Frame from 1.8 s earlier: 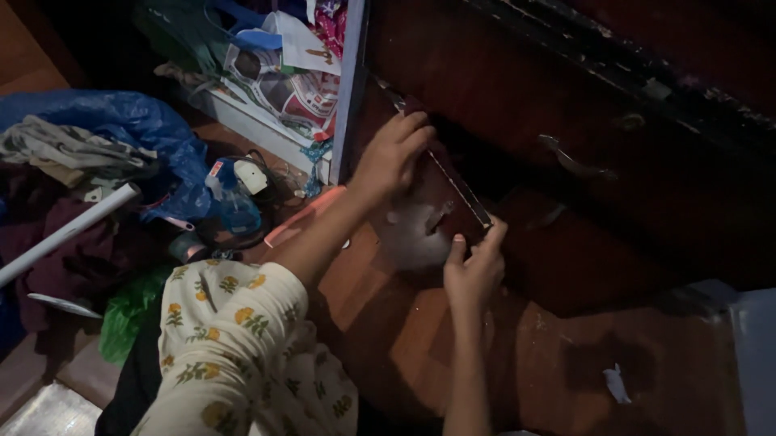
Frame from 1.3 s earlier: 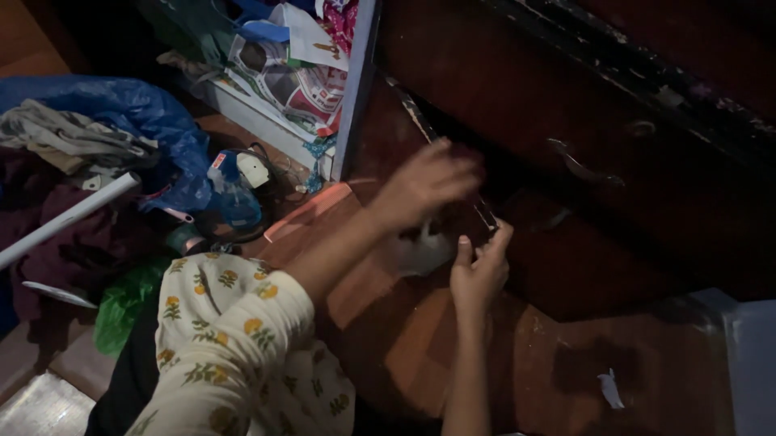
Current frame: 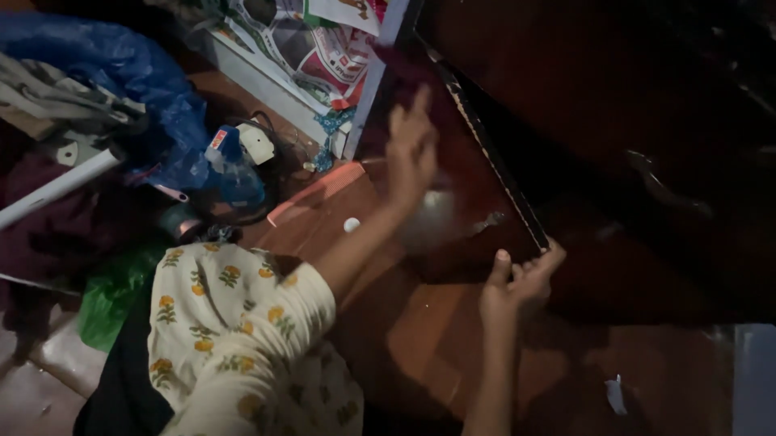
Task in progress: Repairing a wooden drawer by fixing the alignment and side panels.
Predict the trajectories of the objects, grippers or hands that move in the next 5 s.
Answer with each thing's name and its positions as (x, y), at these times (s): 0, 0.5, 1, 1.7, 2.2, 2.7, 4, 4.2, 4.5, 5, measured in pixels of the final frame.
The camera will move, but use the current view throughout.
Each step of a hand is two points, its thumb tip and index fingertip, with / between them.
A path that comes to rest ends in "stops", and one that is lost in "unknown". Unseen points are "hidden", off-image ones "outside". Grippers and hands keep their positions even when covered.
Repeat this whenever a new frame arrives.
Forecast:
maroon cloth: (418, 87) (454, 170) (385, 148) (409, 120) (439, 191) (401, 143) (463, 256) (502, 249) (467, 247) (434, 219)
dark wooden cabinet door: (451, 182) (450, 169) (446, 164) (457, 163) (463, 166) (461, 166) (490, 166) (502, 172) (527, 177) (527, 177)
left hand: (431, 133)/(433, 121) (439, 201)/(460, 191) (408, 172)/(408, 177) (432, 152)/(427, 158) (475, 233)/(465, 231) (427, 172)/(420, 169) (463, 297)/(465, 260) (504, 291)/(485, 256) (471, 291)/(464, 258) (447, 262)/(429, 250)
right hand: (504, 245)/(541, 236) (512, 249)/(544, 234) (512, 252)/(574, 240) (519, 250)/(585, 243) (525, 255)/(559, 242) (520, 253)/(572, 237) (528, 234)/(545, 232) (539, 243)/(546, 225) (548, 236)/(545, 223) (554, 235)/(551, 215)

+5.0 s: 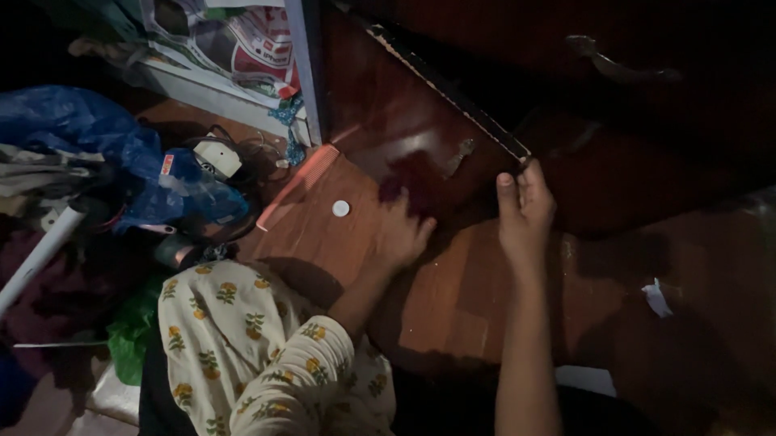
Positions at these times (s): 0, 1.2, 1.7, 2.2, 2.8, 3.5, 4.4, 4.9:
maroon cloth: (407, 184) (480, 230) (413, 199) (521, 187) (517, 226) (622, 262) (529, 204) (670, 176)
dark wooden cabinet door: (415, 127) (398, 100) stops
dark wooden cabinet door: (624, 179) (624, 179) (624, 179) (626, 186) (581, 194) (602, 201) (606, 198) (611, 219)
left hand: (432, 223)/(413, 216) (484, 261)/(463, 256) (412, 241)/(425, 215) (414, 232)/(425, 185) (454, 236)/(464, 202) (533, 199)/(562, 153) (521, 211)/(528, 199) (540, 226)/(555, 187)
right hand: (503, 171)/(502, 150) (515, 165)/(526, 135) (422, 209)/(414, 190) (543, 163)/(542, 167) (558, 198)/(563, 197) (665, 243)/(668, 228) (548, 203)/(546, 183) (673, 194)/(673, 182)

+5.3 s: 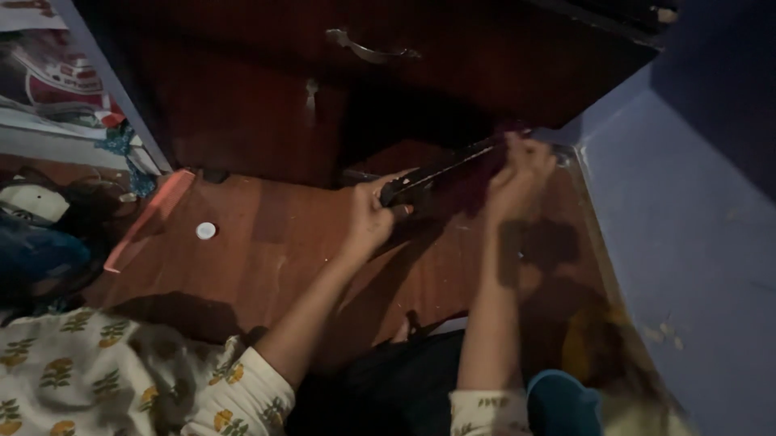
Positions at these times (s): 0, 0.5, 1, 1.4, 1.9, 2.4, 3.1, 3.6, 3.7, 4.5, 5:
maroon cloth: (487, 170) (468, 168) (437, 175) (509, 156) (514, 138) (517, 136) (444, 199) (471, 183) (469, 184) (433, 152) (432, 158)
dark wooden cabinet door: (458, 184) (456, 183) (461, 178) (467, 178) (468, 176) (465, 177) (471, 188) (477, 192) (478, 194) (457, 191) (452, 187)
left hand: (411, 211)/(416, 172) (409, 207)/(414, 174) (405, 205)/(408, 173) (399, 207)/(409, 174) (398, 203)/(407, 171) (395, 207)/(405, 182) (395, 204)/(403, 185) (386, 190)/(393, 187) (382, 182)/(393, 187) (381, 187)/(387, 175) (365, 173)/(384, 163)
right hand: (515, 148)/(507, 132) (498, 177)/(480, 142) (451, 180)/(444, 151) (520, 153)/(528, 145) (510, 151)/(507, 143) (512, 147)/(515, 141) (451, 213)/(451, 211) (460, 185)/(456, 191) (462, 185)/(460, 190) (425, 166)/(426, 173) (432, 166)/(433, 175)

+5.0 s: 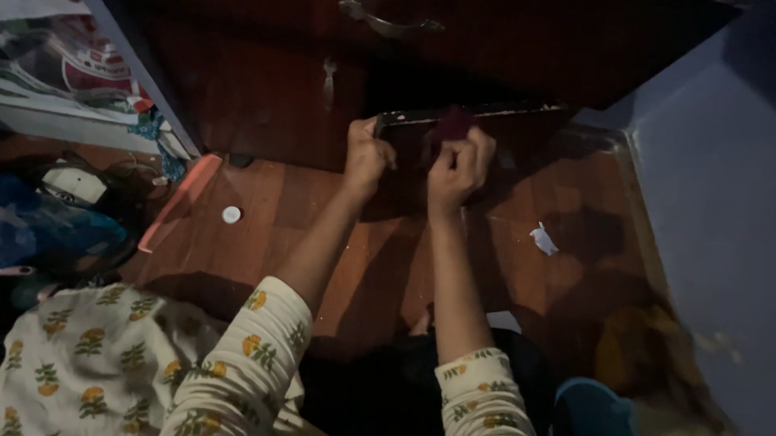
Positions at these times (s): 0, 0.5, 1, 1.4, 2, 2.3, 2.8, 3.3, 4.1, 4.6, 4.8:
maroon cloth: (451, 128) (458, 113) (404, 159) (410, 150) (427, 148) (430, 141) (438, 158) (432, 170) (483, 134) (428, 197) (464, 165)
dark wooden cabinet door: (470, 155) (466, 152) (459, 147) (464, 152) (465, 151) (468, 154) (469, 147) (466, 149) (457, 153) stops
left hand: (382, 146)/(401, 135) (384, 146)/(403, 131) (390, 129)/(402, 138) (375, 121)/(407, 118) (389, 114)/(385, 144) (390, 117)/(397, 143) (382, 117)/(385, 140) (381, 115)/(382, 146) (388, 116)/(402, 142) (382, 118)/(386, 147) (380, 116)/(391, 144)
right hand: (452, 137)/(453, 147) (455, 123)/(457, 130) (403, 167)/(400, 179) (409, 153)/(404, 163) (416, 155)/(415, 170) (428, 152)/(422, 151) (436, 152)/(438, 152) (472, 140)/(450, 159) (517, 151)/(516, 126) (460, 160)/(461, 178) (469, 157)/(464, 181)

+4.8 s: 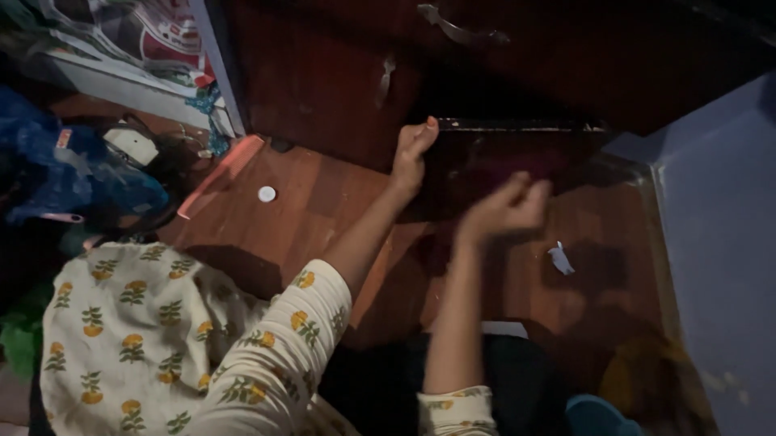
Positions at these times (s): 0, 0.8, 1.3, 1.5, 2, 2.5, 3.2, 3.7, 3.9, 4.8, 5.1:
maroon cloth: (503, 179) (446, 169) (441, 151) (466, 149) (448, 138) (518, 184) (400, 236) (413, 234) (422, 226) (479, 137) (500, 175)
dark wooden cabinet door: (514, 160) (506, 164) (506, 163) (509, 166) (507, 175) (523, 166) stops
left hand: (429, 121)/(434, 149) (426, 121)/(414, 150) (423, 123)/(420, 149) (424, 129)/(416, 151) (398, 144)/(413, 156) (417, 254)/(429, 226) (385, 233)/(397, 227) (390, 253)/(394, 240) (401, 279)/(418, 249) (475, 163)/(486, 146) (485, 181)/(494, 168)
right hand: (510, 172)/(501, 195) (438, 181)/(432, 185) (431, 171)/(428, 163) (451, 165)/(447, 168) (432, 158)/(437, 137) (578, 190)/(592, 128) (385, 274)/(394, 239) (429, 230)/(411, 227) (439, 224)/(428, 219) (544, 207)/(529, 198) (554, 219)/(544, 209)

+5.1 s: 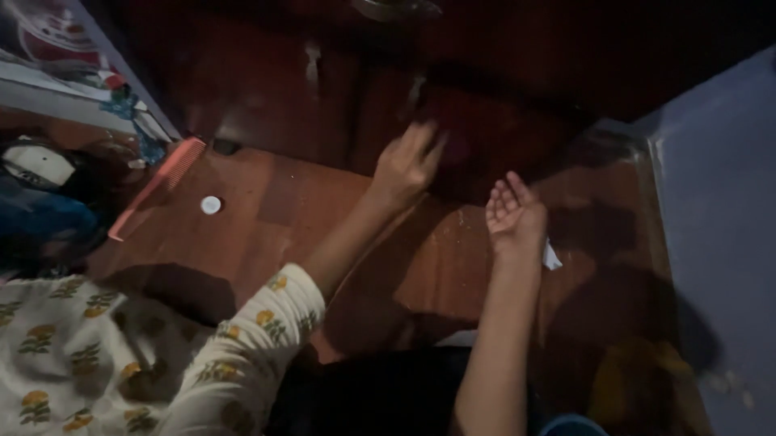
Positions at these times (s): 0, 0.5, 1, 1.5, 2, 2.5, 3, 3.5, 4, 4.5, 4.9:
maroon cloth: (449, 140) (460, 183) (511, 183) (428, 164) (457, 190) (302, 191) (367, 196) (384, 188) (273, 218) outside (90, 72)
dark wooden cabinet door: (252, 82) (252, 82) (252, 82) (252, 82) (252, 82) (252, 82) (252, 82) (245, 108) (126, 130) outside outside
left hand: (435, 149)/(441, 133) (438, 191)/(434, 189) (474, 202)/(474, 199) (408, 170)/(415, 164) (423, 202)/(413, 195) (297, 207)/(290, 180) (312, 120)/(311, 78) (298, 137)/(288, 106) (47, 149)/(108, 167) outside outside
right hand: (518, 187)/(509, 176) (535, 194)/(531, 185) (546, 206)/(544, 203) (534, 198)/(531, 189) (513, 189)/(510, 176) (385, 168)/(379, 159) (381, 168)/(379, 166) (403, 157)/(388, 162) (297, 191)/(282, 171) outside (80, 56)/(120, 14)

